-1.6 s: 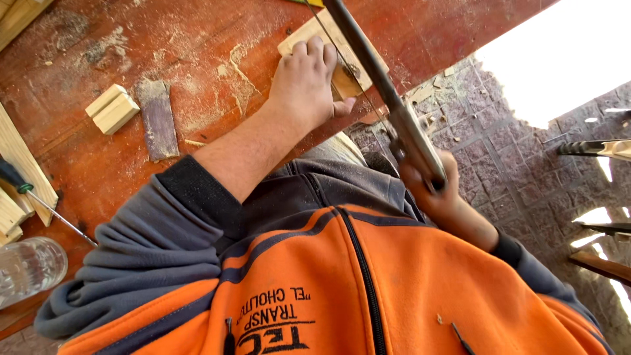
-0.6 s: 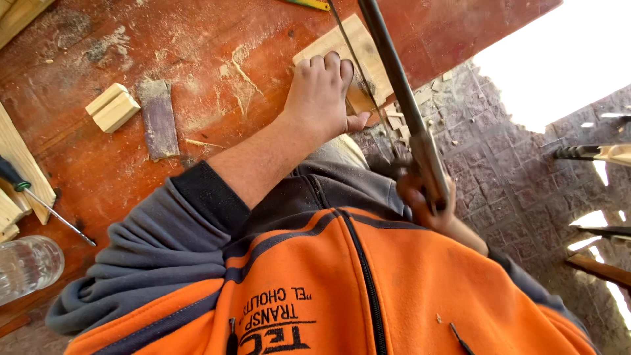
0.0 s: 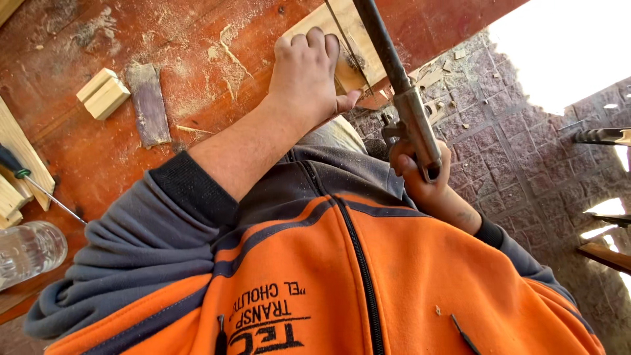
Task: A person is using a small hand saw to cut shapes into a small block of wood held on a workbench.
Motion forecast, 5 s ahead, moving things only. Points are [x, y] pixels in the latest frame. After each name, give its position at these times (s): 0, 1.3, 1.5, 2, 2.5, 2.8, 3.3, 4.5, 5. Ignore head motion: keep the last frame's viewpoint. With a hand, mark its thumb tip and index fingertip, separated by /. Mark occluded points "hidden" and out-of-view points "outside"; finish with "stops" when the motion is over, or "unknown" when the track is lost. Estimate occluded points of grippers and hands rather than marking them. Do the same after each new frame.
metal-framed hacksaw: [390, 61] [383, 40] [388, 72] [400, 92] [389, 67] [389, 68] [382, 42] [392, 72] [469, 39]
small wood block with a dark knot: [346, 69] [348, 71] [347, 73] [339, 62] [342, 67] [342, 70] [343, 69] [336, 59] [352, 24]
flat rectangular wooden board: [337, 47] [341, 52] [341, 55] [345, 57] [348, 60] [350, 63] [350, 59] [346, 54] [344, 56]
left hand: [361, 96]/[319, 48] [360, 99]/[322, 54] [360, 100]/[322, 52] [353, 89]/[312, 41] [354, 92]/[317, 45] [355, 90]/[315, 44] [356, 92]/[318, 51] [355, 85]/[309, 41] [325, 45]/[339, 13]
right hand: [401, 156]/[402, 172] [387, 144]/[389, 138] [394, 163]/[393, 172] [404, 189]/[407, 186] [398, 162]/[401, 154] [396, 162]/[400, 168] [386, 153]/[392, 159] [409, 184]/[413, 193] [446, 195]/[452, 198]

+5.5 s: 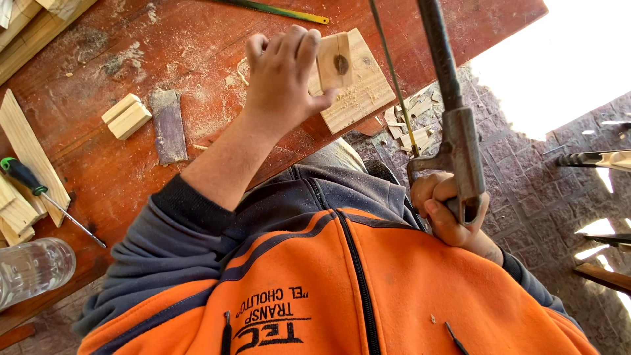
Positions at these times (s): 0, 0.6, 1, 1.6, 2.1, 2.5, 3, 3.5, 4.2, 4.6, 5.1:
metal-framed hacksaw: [447, 73] [380, 84] [373, 88] [374, 85] [369, 55] [371, 63] [375, 54] [380, 81] [379, 96] [379, 96] [373, 69]
small wood block with a dark knot: [334, 62] [336, 86] [335, 86] [339, 84] [339, 82] [343, 85] [337, 96] [347, 108] [346, 104] stops
left hand: [337, 95]/[320, 44] [343, 112]/[324, 66] [347, 113]/[321, 64] [352, 112]/[318, 57] [355, 109]/[322, 53] [357, 112]/[324, 62] [350, 120]/[321, 75] [358, 130]/[330, 84] [360, 132]/[325, 86] stops
right hand: [430, 202]/[437, 207] [395, 197]/[404, 201] [390, 194]/[400, 197] [388, 193]/[394, 199] [382, 161]/[385, 173] [382, 169]/[386, 185] [385, 171]/[387, 178] [387, 185]/[392, 188] [382, 177]/[388, 185] [391, 173]/[388, 180] [384, 158]/[383, 174]

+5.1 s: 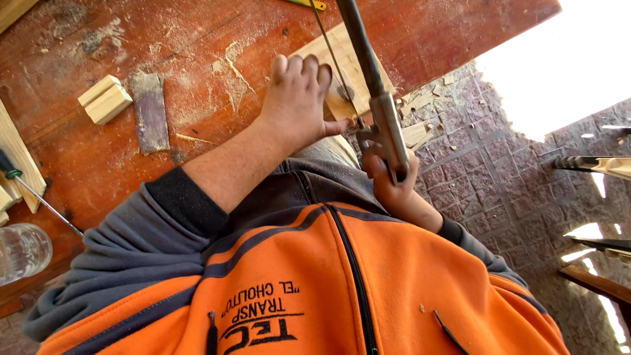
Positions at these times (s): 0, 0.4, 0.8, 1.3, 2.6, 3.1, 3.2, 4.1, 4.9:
metal-framed hacksaw: [371, 69] [373, 96] [374, 97] [374, 75] [377, 106] [374, 98] [374, 99] [366, 56] [367, 83]
small wood block with a dark knot: [339, 99] [337, 95] [341, 101] [342, 104] [333, 94] [329, 90] [327, 89] [342, 100] [338, 103]
flat rectangular wooden board: [343, 73] [341, 73] [341, 75] [341, 77] [334, 72] [334, 66] [332, 65] [332, 76] [343, 69]
left hand: [353, 132]/[318, 78] [351, 122]/[315, 73] [350, 126]/[316, 79] [352, 129]/[319, 80] [345, 119]/[312, 65] [338, 119]/[306, 56] [330, 121]/[300, 64] [322, 109]/[346, 89] [321, 109]/[346, 91]
right hand: [376, 163]/[375, 180] [377, 179]/[375, 188] [380, 184]/[383, 195] [372, 167]/[372, 179] [377, 185]/[376, 193] [379, 186]/[379, 196] [379, 187]/[380, 197] [377, 154]/[376, 137] [380, 168]/[376, 156]

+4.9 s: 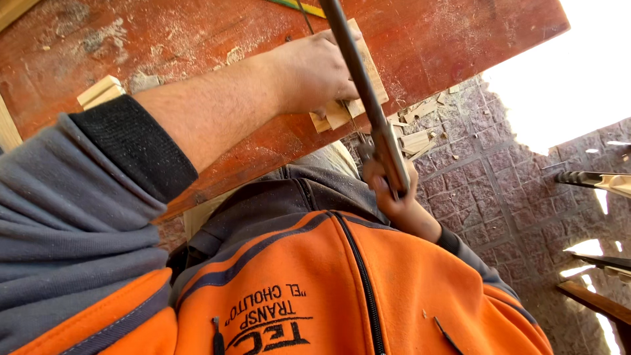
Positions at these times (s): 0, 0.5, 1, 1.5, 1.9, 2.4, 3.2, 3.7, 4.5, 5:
metal-framed hacksaw: [367, 93] [368, 87] [363, 78] [362, 77] [367, 72] [381, 91] [371, 106] [364, 100] [373, 93] [373, 85]
left hand: [319, 116]/[346, 99] [328, 96]/[344, 99] [336, 83]/[357, 102] [335, 83]/[362, 96] [335, 86]/[346, 96] [330, 86]/[350, 91] [325, 91]/[342, 99] [325, 98]/[339, 102] [341, 134]/[321, 78] [346, 128]/[320, 94]
right hand: [377, 180]/[373, 167] [372, 171]/[370, 178] [374, 170]/[373, 175] [375, 168]/[373, 170] [373, 165]/[373, 174] [379, 170]/[378, 177] [383, 186]/[379, 179] [377, 182]/[373, 178] [375, 185]/[374, 194] [383, 195]/[387, 204]

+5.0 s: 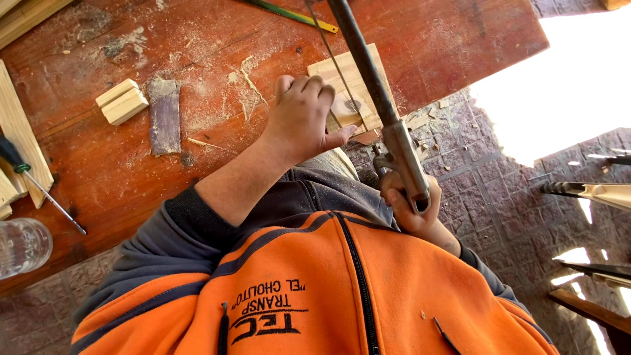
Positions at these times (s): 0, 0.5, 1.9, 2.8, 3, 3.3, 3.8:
metal-framed hacksaw: [379, 92] [378, 49] [376, 33] [380, 95] [378, 87] [385, 90] [389, 115]
small wood block with a dark knot: [345, 110] [352, 95] [349, 88] [349, 115] stops
left hand: [352, 132]/[328, 101] [344, 108]/[336, 89] [357, 90]/[336, 89] [354, 141]/[343, 90] [351, 145]/[343, 92] [365, 146]/[334, 94] [363, 141]/[334, 90]
right hand: [388, 191]/[391, 200] [375, 167]/[380, 181] [368, 146]/[369, 157] [370, 193]/[376, 200] [371, 187]/[375, 195] [378, 187]/[377, 187] [380, 202]/[382, 205]

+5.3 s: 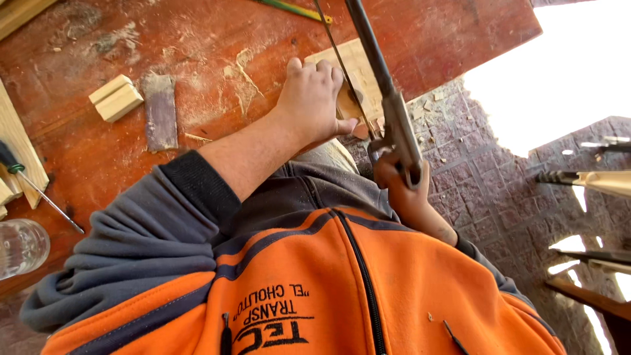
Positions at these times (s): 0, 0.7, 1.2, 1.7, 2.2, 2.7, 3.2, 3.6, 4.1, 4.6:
metal-framed hacksaw: [381, 69] [395, 88] [379, 70] [379, 69] [385, 99] [402, 82] [377, 51] [384, 66] [375, 48] [365, 54]
small wood block with a dark knot: [348, 103] [350, 102] [352, 102] [348, 106] [345, 95] [354, 85] [339, 72] [338, 68] [345, 74] [340, 68]
left hand: [355, 129]/[328, 83] [358, 132]/[332, 85] [360, 128]/[334, 84] [362, 127]/[333, 77] [360, 114]/[322, 77] [358, 91]/[326, 91] [340, 85]/[324, 72] [341, 80]/[330, 77] [346, 85]/[332, 82] [342, 79]/[329, 78]
right hand: [384, 170]/[383, 185] [404, 197]/[402, 215] [385, 166]/[382, 185] [383, 159]/[382, 176] [410, 203]/[414, 218] [418, 192]/[419, 203] [388, 162]/[394, 178] [384, 170]/[383, 180] [389, 158]/[392, 171] [370, 157]/[374, 169]

